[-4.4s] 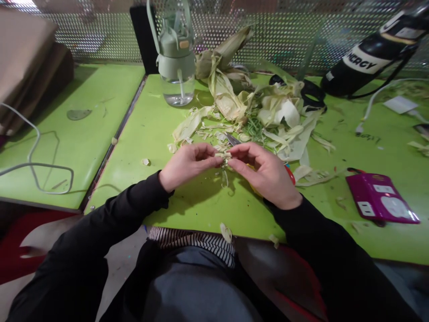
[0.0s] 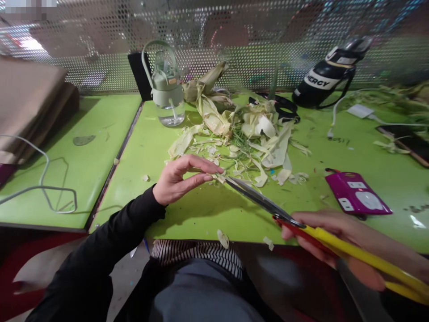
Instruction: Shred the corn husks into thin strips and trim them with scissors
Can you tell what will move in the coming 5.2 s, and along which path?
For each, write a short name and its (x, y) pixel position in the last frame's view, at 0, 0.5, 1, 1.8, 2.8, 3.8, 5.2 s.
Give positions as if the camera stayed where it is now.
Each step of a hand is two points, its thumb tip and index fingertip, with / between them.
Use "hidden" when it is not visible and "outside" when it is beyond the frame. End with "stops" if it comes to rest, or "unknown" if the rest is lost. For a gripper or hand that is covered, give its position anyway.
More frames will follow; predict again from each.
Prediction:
scissors with red and yellow handles: hidden hidden (290, 214) (241, 152) (247, 150) (243, 152) (223, 170)
small knotted corn husk piece: (219, 177) (219, 179) (217, 172) (213, 171) (214, 169) (185, 138) (217, 164)
left hand: (212, 177)/(211, 174) (214, 178)/(214, 176) (213, 173)/(210, 167) (214, 169)/(208, 166) (217, 170)/(209, 164) (191, 141)/(185, 137) (215, 168)/(211, 162)

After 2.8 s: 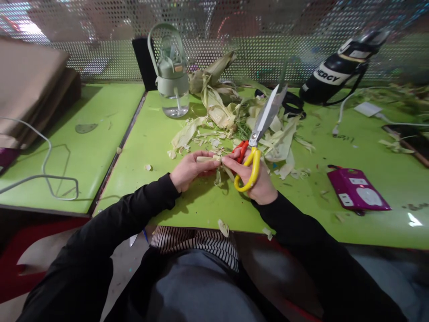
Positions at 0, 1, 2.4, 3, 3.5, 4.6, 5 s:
scissors with red and yellow handles: (253, 142) (248, 145) (228, 161) stops
small knotted corn husk piece: (219, 161) (192, 127) (223, 156) (221, 155) (221, 152) (207, 142) (193, 137)
left hand: (221, 162)/(214, 156) (197, 130)/(191, 127) (220, 159)/(216, 154) (212, 153)/(212, 157) (214, 143)/(213, 141) (210, 143)/(209, 143) (194, 134)/(194, 135)
right hand: (221, 156)/(234, 157) (233, 162)/(248, 163) (224, 149)/(226, 154) (226, 154)/(227, 153) (225, 150)/(228, 151) (215, 158)/(214, 165) (218, 162)/(220, 179)

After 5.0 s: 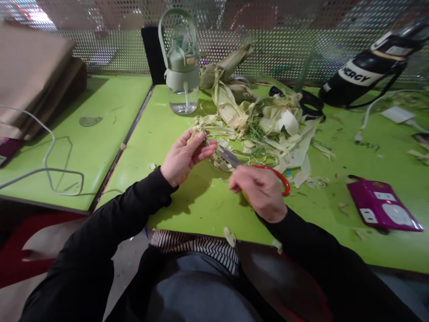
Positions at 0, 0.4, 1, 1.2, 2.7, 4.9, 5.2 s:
scissors with red and yellow handles: (240, 165) (240, 165) (240, 165) (245, 170) (264, 174) (259, 210) (260, 211)
small knotted corn husk piece: (201, 137) (218, 146) (209, 140) (208, 141) (210, 141) (219, 161) (219, 161)
left hand: (203, 133)/(203, 135) (222, 145)/(219, 149) (213, 137)/(216, 138) (214, 139)/(218, 140) (221, 144)/(216, 141) (231, 156)/(223, 152) (230, 156)/(224, 151)
right hand: (229, 167)/(229, 185) (221, 164)/(223, 171) (247, 171)/(249, 173) (262, 186)/(262, 177) (290, 190)/(251, 198) (254, 247)/(251, 219) (261, 263)/(246, 217)

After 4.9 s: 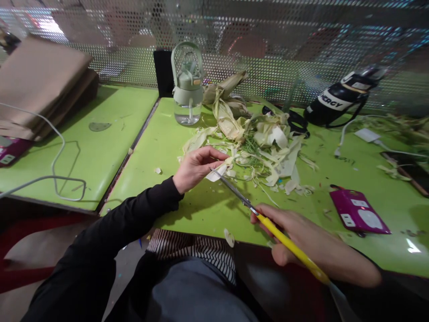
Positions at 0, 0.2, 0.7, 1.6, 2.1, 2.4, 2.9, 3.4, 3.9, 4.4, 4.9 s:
scissors with red and yellow handles: (255, 211) (256, 212) (257, 215) (259, 204) (248, 194) stops
small knotted corn husk piece: (222, 167) (222, 167) (222, 168) (214, 149) (221, 157) (229, 162) (229, 165) (232, 166) (229, 166) (231, 163) (228, 160)
left hand: (232, 163)/(225, 160) (232, 164)/(226, 159) (232, 164)/(226, 160) (222, 153)/(220, 153) (226, 160)/(220, 158) (228, 158)/(223, 161) (228, 163)/(222, 163) (227, 167)/(227, 164) (225, 166)/(215, 172) (229, 166)/(225, 159) (221, 159)/(219, 160)
right hand: (252, 244)/(248, 221) (258, 257)/(243, 220) (257, 247)/(244, 223) (252, 224)/(256, 210) (253, 180)/(251, 169) (233, 161)/(232, 163) (228, 164)/(231, 165) (233, 161)/(233, 166) (231, 167)/(231, 165) (230, 163)/(232, 164) (234, 162)/(232, 159)

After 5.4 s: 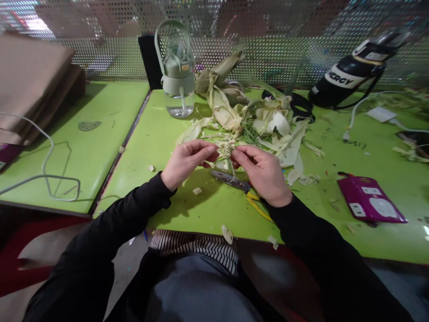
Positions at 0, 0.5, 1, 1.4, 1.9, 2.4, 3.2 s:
small knotted corn husk piece: (225, 151) (223, 153) (222, 158) (224, 158) (225, 157) (223, 156) (209, 148)
left hand: (217, 149)/(217, 151) (225, 151)/(217, 154) (219, 153)/(216, 156) (226, 154)/(220, 154) (227, 153)/(221, 158) (229, 149)/(229, 160) (212, 140)/(213, 144)
right hand: (230, 151)/(228, 158) (227, 156)/(224, 166) (222, 154)/(228, 172) (222, 153)/(226, 167) (224, 155)/(218, 166) (218, 157)/(217, 165) (266, 200)/(268, 197)

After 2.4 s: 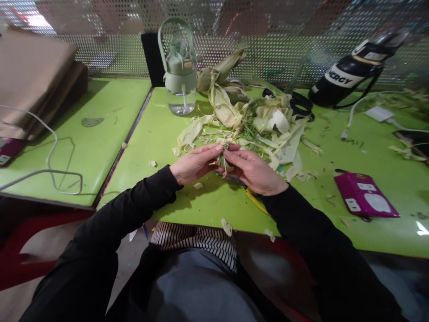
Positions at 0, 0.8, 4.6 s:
small knotted corn husk piece: (225, 151) (211, 143) (220, 154)
left hand: (230, 145)/(230, 155) (215, 135)/(215, 139) (221, 155)/(220, 152)
right hand: (220, 152)/(218, 160) (265, 195)/(267, 193) unknown

